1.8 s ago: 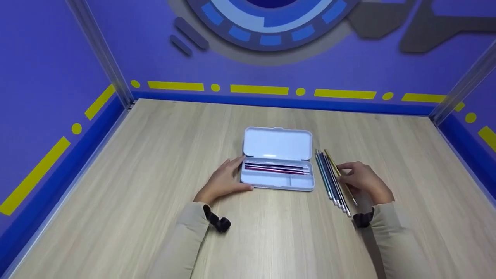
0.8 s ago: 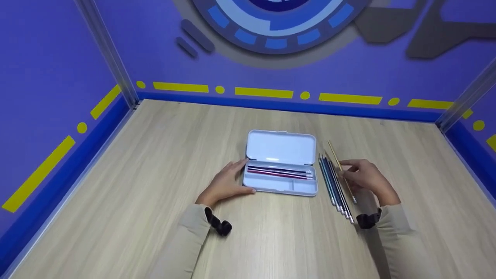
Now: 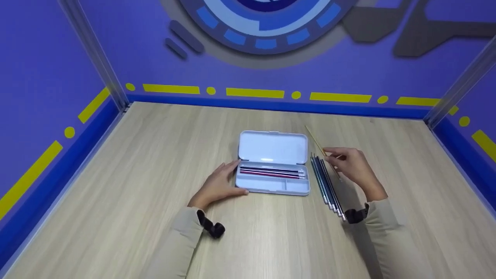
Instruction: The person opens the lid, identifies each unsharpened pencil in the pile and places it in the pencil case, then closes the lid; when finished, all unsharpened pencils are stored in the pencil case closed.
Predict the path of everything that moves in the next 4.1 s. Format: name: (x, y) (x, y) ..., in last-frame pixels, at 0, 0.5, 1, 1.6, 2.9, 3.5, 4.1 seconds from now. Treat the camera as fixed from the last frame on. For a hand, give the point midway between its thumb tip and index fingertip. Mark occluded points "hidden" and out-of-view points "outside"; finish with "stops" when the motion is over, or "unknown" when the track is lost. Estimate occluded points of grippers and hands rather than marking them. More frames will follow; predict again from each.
yellow unsharpened pencil: (323, 153) (303, 150) (283, 151) (277, 160) (273, 171) stops
right hand: (327, 157) (309, 156) (289, 158) (283, 165) (324, 165) (332, 181) (332, 182)

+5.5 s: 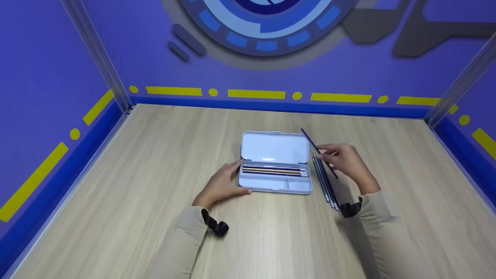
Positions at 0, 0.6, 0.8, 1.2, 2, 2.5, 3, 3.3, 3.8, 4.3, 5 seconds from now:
dark unsharpened pencil: (320, 153) (293, 149) (286, 152) (278, 160) (275, 172) stops
right hand: (320, 155) (295, 152) (288, 155) (280, 163) (284, 175) (283, 176) (285, 173) (286, 173) (296, 171) (321, 170) (330, 178)

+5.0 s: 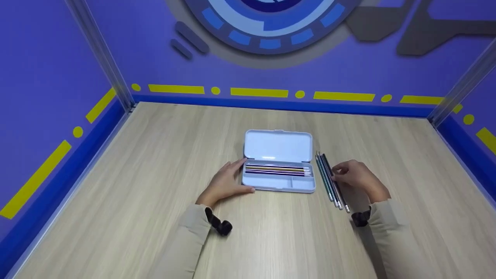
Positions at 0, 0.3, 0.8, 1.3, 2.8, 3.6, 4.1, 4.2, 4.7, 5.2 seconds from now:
dark unsharpened pencil: (336, 182) (340, 181) (341, 177) (332, 158) (278, 159) (278, 168) stops
right hand: (334, 177) (336, 177) (338, 172) (331, 158) (280, 162) (287, 157) (295, 137) (294, 136) (285, 135) (286, 137)

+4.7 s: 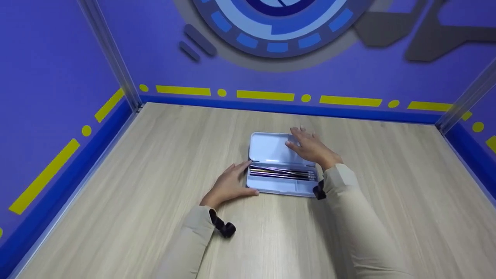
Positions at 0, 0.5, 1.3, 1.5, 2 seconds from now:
light blue pencil case: (283, 165) (283, 164) (283, 168) (283, 173) (282, 177)
right hand: (290, 139) (291, 141) (297, 155) (298, 161) (297, 179)

